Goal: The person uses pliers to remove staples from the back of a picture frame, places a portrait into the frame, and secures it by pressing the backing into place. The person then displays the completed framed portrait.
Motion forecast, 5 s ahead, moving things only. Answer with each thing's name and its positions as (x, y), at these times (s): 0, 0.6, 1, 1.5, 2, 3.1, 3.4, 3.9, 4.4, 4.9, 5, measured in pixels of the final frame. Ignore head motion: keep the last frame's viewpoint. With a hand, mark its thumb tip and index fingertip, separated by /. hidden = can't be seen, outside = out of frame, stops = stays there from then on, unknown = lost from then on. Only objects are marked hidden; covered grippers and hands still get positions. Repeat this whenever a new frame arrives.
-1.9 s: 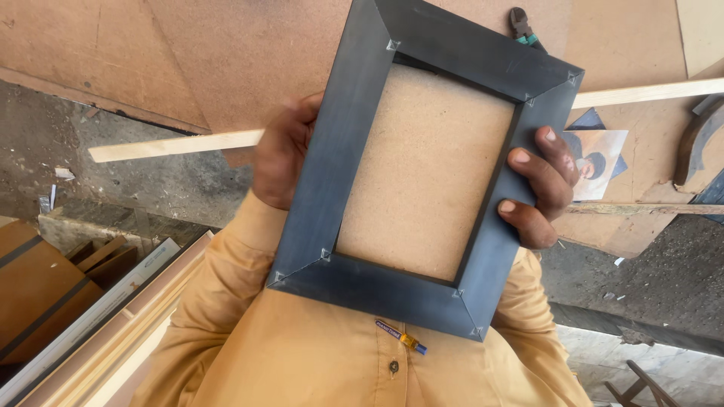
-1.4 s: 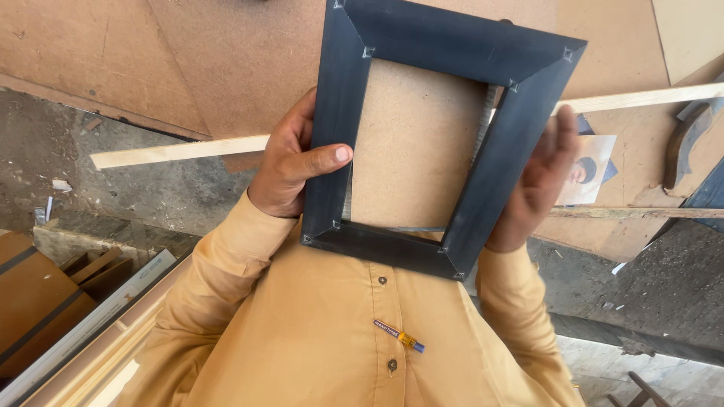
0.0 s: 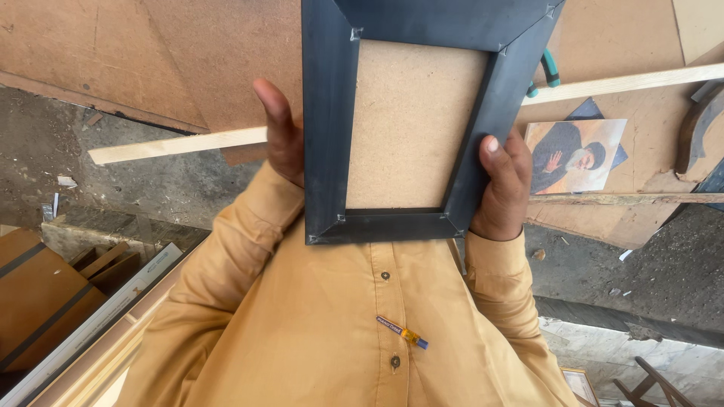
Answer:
dark picture frame with portrait: (416, 119) (414, 118) (416, 116) (419, 117) (416, 116) (427, 108) (429, 109) (429, 111) (434, 124) (463, 147) (463, 158)
left hand: (258, 86)/(364, 74) (274, 101)/(361, 87) (276, 98)/(357, 102) (271, 92)/(361, 78) (280, 110)/(346, 117) (357, 121)/(366, 91) (359, 125)/(368, 94) (364, 125)/(372, 97) (360, 150)/(365, 106) (331, 198)/(354, 142) (329, 203)/(354, 151)
right hand: (489, 140)/(474, 111) (486, 142)/(472, 117) (483, 135)/(467, 120) (492, 134)/(475, 119) (491, 134)/(473, 122) (495, 127)/(481, 110) (497, 128)/(485, 110) (497, 125)/(483, 108) (480, 167)/(481, 134) (474, 220)/(497, 165) (472, 222)/(487, 171)

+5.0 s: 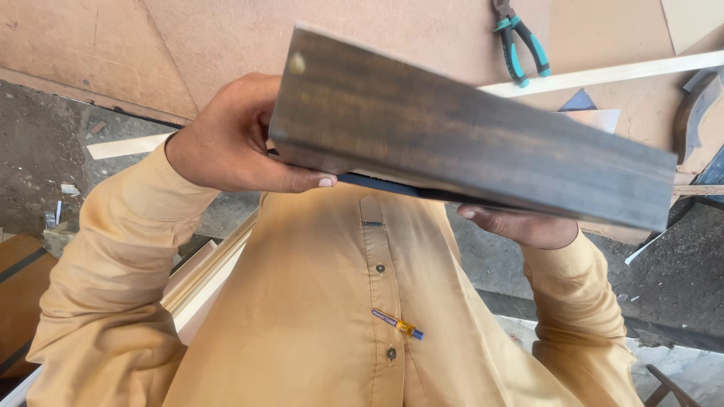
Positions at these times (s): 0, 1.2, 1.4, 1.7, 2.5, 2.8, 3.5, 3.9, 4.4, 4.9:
dark picture frame with portrait: (452, 141) (418, 98) (413, 168) (450, 96) (416, 135) (404, 148) (419, 118) (417, 117) (418, 112) (407, 111)
left hand: (318, 187)/(340, 133) (330, 145)/(337, 95) (328, 177)/(326, 165) (355, 149)/(338, 139) (345, 134)/(334, 120) (297, 150)/(318, 73) (364, 156)/(330, 65) (358, 153)/(346, 93) (360, 140)/(348, 95) (361, 135)/(351, 92)
right hand: (467, 211)/(479, 156) (466, 152)/(466, 92) (486, 184)/(494, 180) (484, 162)/(508, 167) (456, 183)/(470, 187) (457, 191)/(468, 200) (471, 134)/(491, 85) (461, 142)/(485, 91) (460, 136)/(479, 93) (460, 119)/(478, 82)

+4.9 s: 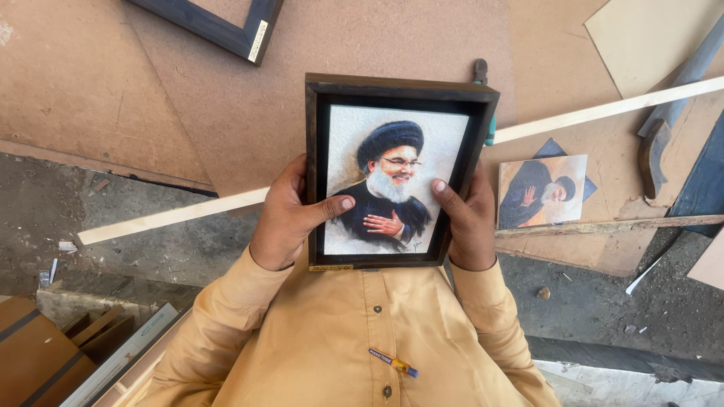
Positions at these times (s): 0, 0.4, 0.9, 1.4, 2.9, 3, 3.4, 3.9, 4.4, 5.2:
dark picture frame with portrait: (390, 176) (382, 162) (339, 132) (139, 169) (213, 164) (213, 163) (226, 151) (310, 115) (324, 99) (327, 102)
long pale wooden strip: (509, 133) (509, 133) (509, 133) (509, 133) (509, 133) (509, 133) (347, 85) outside hidden hidden
large brown hardboard sheet: (334, 51) (334, 51) (334, 51) (305, 75) hidden (424, 14) stops
left hand: (352, 200)/(341, 162) (347, 179)/(343, 149) (310, 144)/(306, 123) (134, 206)/(122, 180) (189, 192)/(188, 174) (188, 189)/(187, 172) (200, 173)/(199, 154) (287, 128)/(282, 111) (293, 116)/(267, 91) (311, 122)/(280, 103)
right hand: (435, 182)/(449, 148) (427, 163)/(432, 138) (403, 115)/(389, 104) (359, 151)/(349, 106) unknown

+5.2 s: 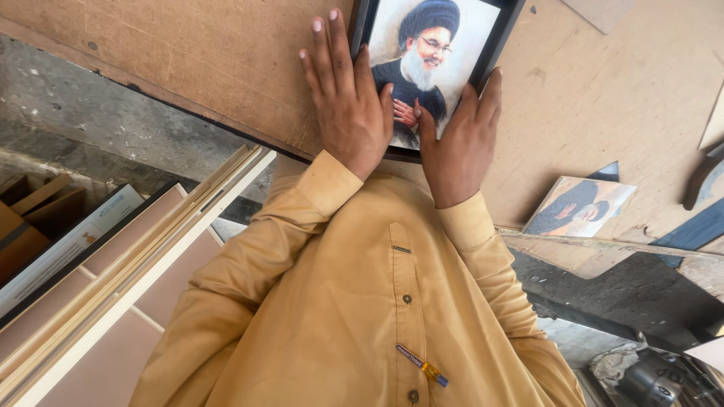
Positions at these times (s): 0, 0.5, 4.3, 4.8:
dark picture frame with portrait: (421, 68) (433, 61) (427, 99) (421, 104)
left hand: (391, 87)/(363, 47) (388, 91)/(370, 50) (382, 127)/(379, 73) (398, 124)/(362, 85)
right hand: (424, 111)/(468, 86) (443, 113)/(467, 80) unknown

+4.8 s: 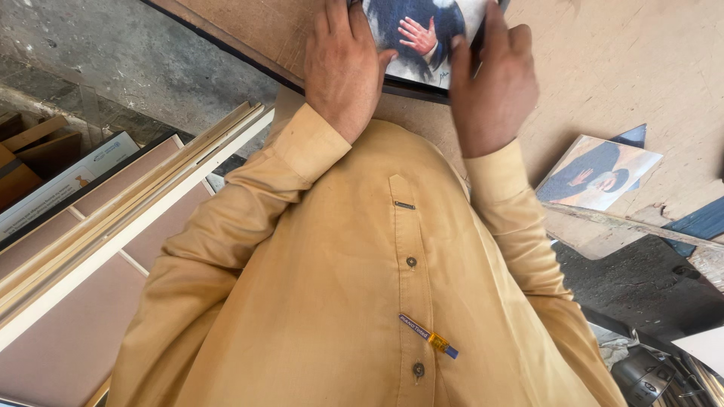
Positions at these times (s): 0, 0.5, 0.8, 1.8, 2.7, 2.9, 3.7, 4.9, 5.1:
left hand: (395, 58)/(356, 2) (396, 43)/outside (398, 38)/outside (380, 11)/outside (390, 6)/outside (391, 6)/outside (393, 8)/outside (396, 13)/outside (397, 15)/outside
right hand: (462, 51)/(491, 15) (466, 47)/(495, 8) (461, 41)/(483, 6) (444, 72)/(478, 29) (449, 63)/(480, 29) (470, 59)/(480, 26) (471, 64)/(489, 22) (471, 56)/(494, 12) (473, 55)/(494, 16)

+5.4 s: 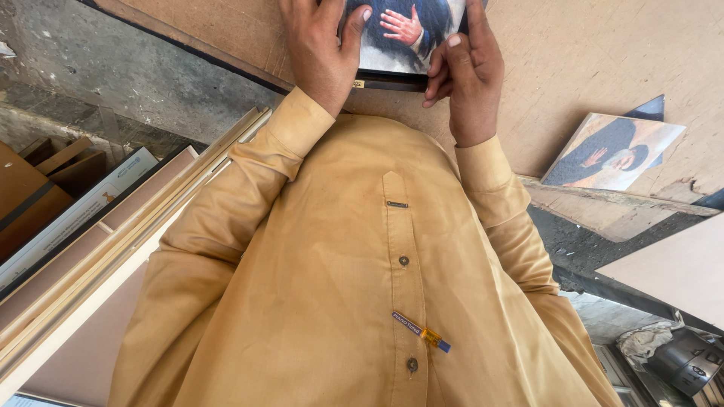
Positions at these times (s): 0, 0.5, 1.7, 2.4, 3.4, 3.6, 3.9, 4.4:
left hand: (368, 9)/outside (348, 19)/outside (338, 48)/outside (342, 53)/(332, 0) (337, 35)/outside (338, 37)/outside (340, 41)/outside (341, 47)/(322, 1)
right hand: (455, 38)/outside (475, 46)/(488, 19) (449, 64)/(450, 32) (457, 58)/(452, 32) (463, 46)/(450, 28) (464, 45)/(449, 29) (465, 44)/(451, 26) (461, 38)/(463, 51)

